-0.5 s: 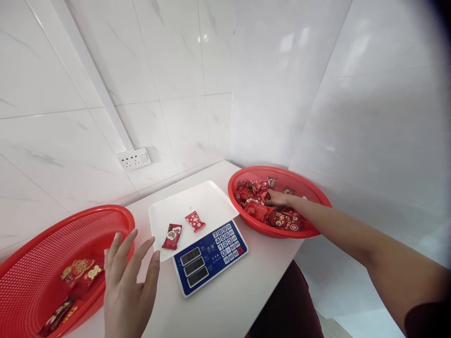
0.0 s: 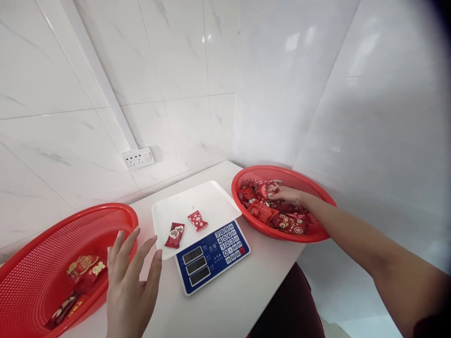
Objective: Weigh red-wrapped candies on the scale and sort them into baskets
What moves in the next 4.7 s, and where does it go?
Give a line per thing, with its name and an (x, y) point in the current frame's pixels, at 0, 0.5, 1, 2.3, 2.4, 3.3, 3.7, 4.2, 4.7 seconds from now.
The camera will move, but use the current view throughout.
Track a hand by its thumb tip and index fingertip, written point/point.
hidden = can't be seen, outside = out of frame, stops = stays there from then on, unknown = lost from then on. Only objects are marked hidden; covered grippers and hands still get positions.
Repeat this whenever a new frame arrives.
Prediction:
dark red candy with white label: (272, 191) (250, 196) (222, 204) (204, 231) stops
plain red rectangular packet: hidden hidden hidden hidden hidden (214, 216) (175, 230) (172, 225) (172, 225)
left hand: (157, 252)/(158, 240) (152, 257)/(152, 244) (148, 259)/(148, 245) (137, 257)/(139, 240) (139, 256)/(140, 238) (139, 258)/(138, 245) (134, 261)/(134, 245) (132, 262)/(131, 247) (132, 262)/(130, 248)

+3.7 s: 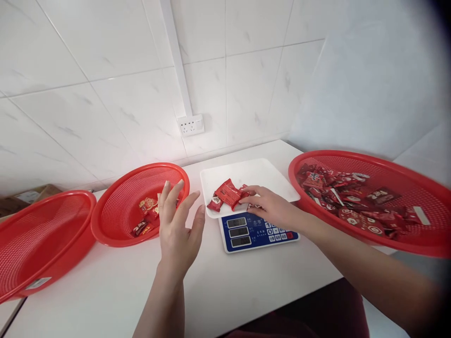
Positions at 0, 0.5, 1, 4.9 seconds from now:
left hand: (199, 207)/(200, 195) (198, 208)/(199, 195) (197, 208)/(198, 196) (209, 208)/(210, 197)
right hand: (249, 207)/(239, 203) (244, 200)/(237, 198) (227, 215)/(221, 202) unknown

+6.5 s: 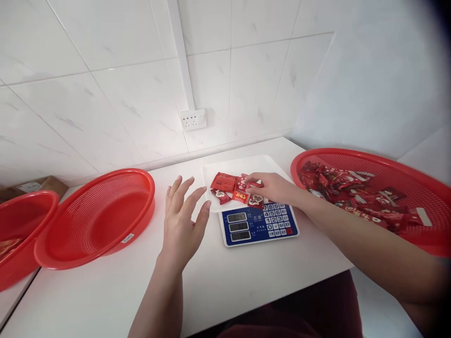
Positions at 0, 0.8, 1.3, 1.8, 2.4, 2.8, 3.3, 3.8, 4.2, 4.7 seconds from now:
red plastic basket with white sticker: (97, 218) (97, 218) (97, 218) (97, 218) (112, 213) (155, 200) stops
dark red candy with white label: (256, 199) (256, 199) (256, 199) (256, 199) (256, 199) (256, 199) (257, 188) (250, 190) (241, 171) (146, 226)
plain red rectangular packet: (225, 182) (225, 182) (225, 182) (225, 182) (225, 182) (225, 182) (225, 182) (225, 182) (225, 182) (216, 184)
small shiny red candy: hidden (314, 226) (328, 233) hidden hidden hidden hidden hidden hidden hidden
left hand: (206, 203)/(206, 190) (205, 199)/(206, 187) (205, 200)/(206, 188) (184, 200)/(182, 187) (156, 222)/(147, 213) (189, 226)/(185, 215) (189, 229)/(189, 219) (174, 228)/(169, 220) (178, 230)/(175, 220) (178, 230)/(175, 221)
right hand: (247, 189)/(244, 186) (299, 193)/(297, 191) (316, 199)/(312, 197) unknown

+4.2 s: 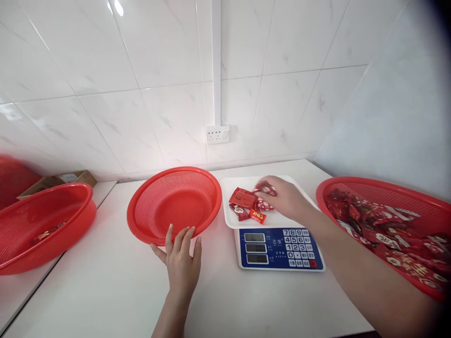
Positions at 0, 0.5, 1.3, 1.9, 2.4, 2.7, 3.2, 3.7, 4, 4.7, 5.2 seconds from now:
dark red candy with white label: (240, 212) (238, 210) (205, 196) (157, 233) (157, 233) (157, 233) hidden hidden hidden hidden hidden
red candy with white flower pattern: (263, 205) (263, 205) (262, 206) (262, 207) (254, 201) (180, 213) stops
dark red candy with white label: (266, 190) (165, 230) (165, 230) hidden hidden hidden hidden hidden hidden hidden hidden
plain red rectangular packet: (243, 198) (236, 198) (207, 181) (163, 223) stops
orange-red candy with yellow lettering: (258, 216) (258, 216) (258, 216) (268, 212) (262, 212) hidden hidden hidden hidden hidden hidden
right hand: (255, 193)/(254, 189) (237, 215)/(231, 197) (213, 190)/(208, 171) (265, 215)/(255, 202) (253, 206)/(247, 200) (222, 206)/(216, 184) (355, 209)/(349, 190) (351, 240)/(336, 215) (363, 236)/(346, 222) unknown

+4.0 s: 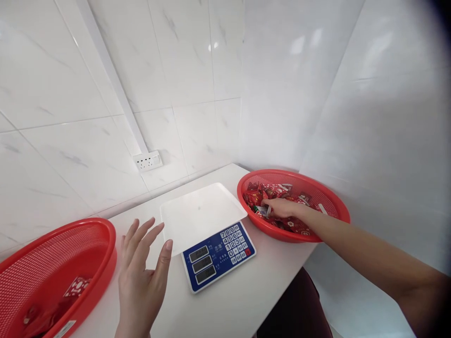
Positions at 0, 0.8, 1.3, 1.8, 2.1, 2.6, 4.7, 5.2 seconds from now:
red packet with gold characters: hidden hidden hidden hidden hidden (259, 198) (206, 212) (206, 212)
left hand: (167, 241)/(164, 227) (152, 237)/(149, 226) (155, 237)/(154, 226) (153, 238)/(153, 226) (153, 240)/(152, 227) (153, 241)/(152, 228) (160, 237)/(159, 226) (158, 237)/(158, 227)

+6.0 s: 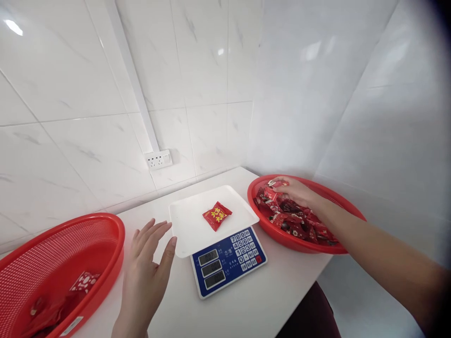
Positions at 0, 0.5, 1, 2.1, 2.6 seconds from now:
dark red candy with white emblem: (275, 184) (211, 214) (198, 221) (201, 226) (201, 226)
small red wrapped candy: (270, 194) (213, 234) (181, 241) (192, 239) (195, 239)
red candy with orange print: hidden (227, 217) (214, 224) (220, 232) (221, 233)
left hand: (173, 238)/(172, 226) (194, 236)/(187, 216) (178, 231)/(181, 226) (186, 238)/(189, 228) (190, 241)/(194, 233)
right hand: (272, 190)/(271, 183) (220, 228)/(216, 210) (204, 236)/(198, 219) (219, 226)/(212, 217) (224, 225)/(220, 222)

